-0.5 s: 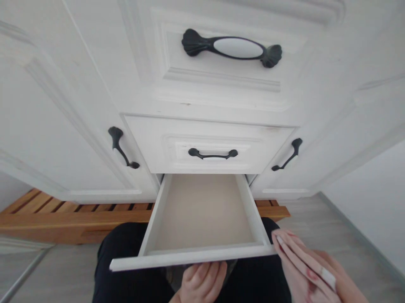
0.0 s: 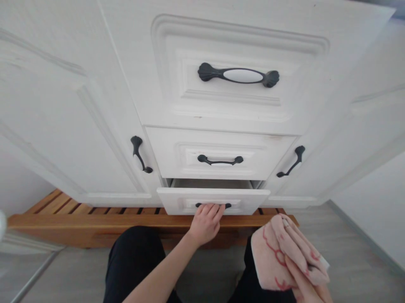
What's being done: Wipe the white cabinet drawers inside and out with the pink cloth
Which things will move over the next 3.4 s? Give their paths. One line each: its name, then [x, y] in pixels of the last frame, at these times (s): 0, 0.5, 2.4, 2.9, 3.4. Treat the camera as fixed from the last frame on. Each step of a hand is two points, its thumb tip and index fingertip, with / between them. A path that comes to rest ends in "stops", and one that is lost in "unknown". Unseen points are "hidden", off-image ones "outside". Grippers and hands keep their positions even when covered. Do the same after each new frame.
pink cloth: [283, 251] [256, 193] [179, 190] [186, 201] [238, 200]
white drawer with black handle: [213, 199] [211, 190] [223, 192] stops
right hand: [284, 255]/[282, 229] [258, 203]/[260, 188] [181, 202]/[170, 199] [185, 204]/[177, 200] [244, 204]/[235, 196]

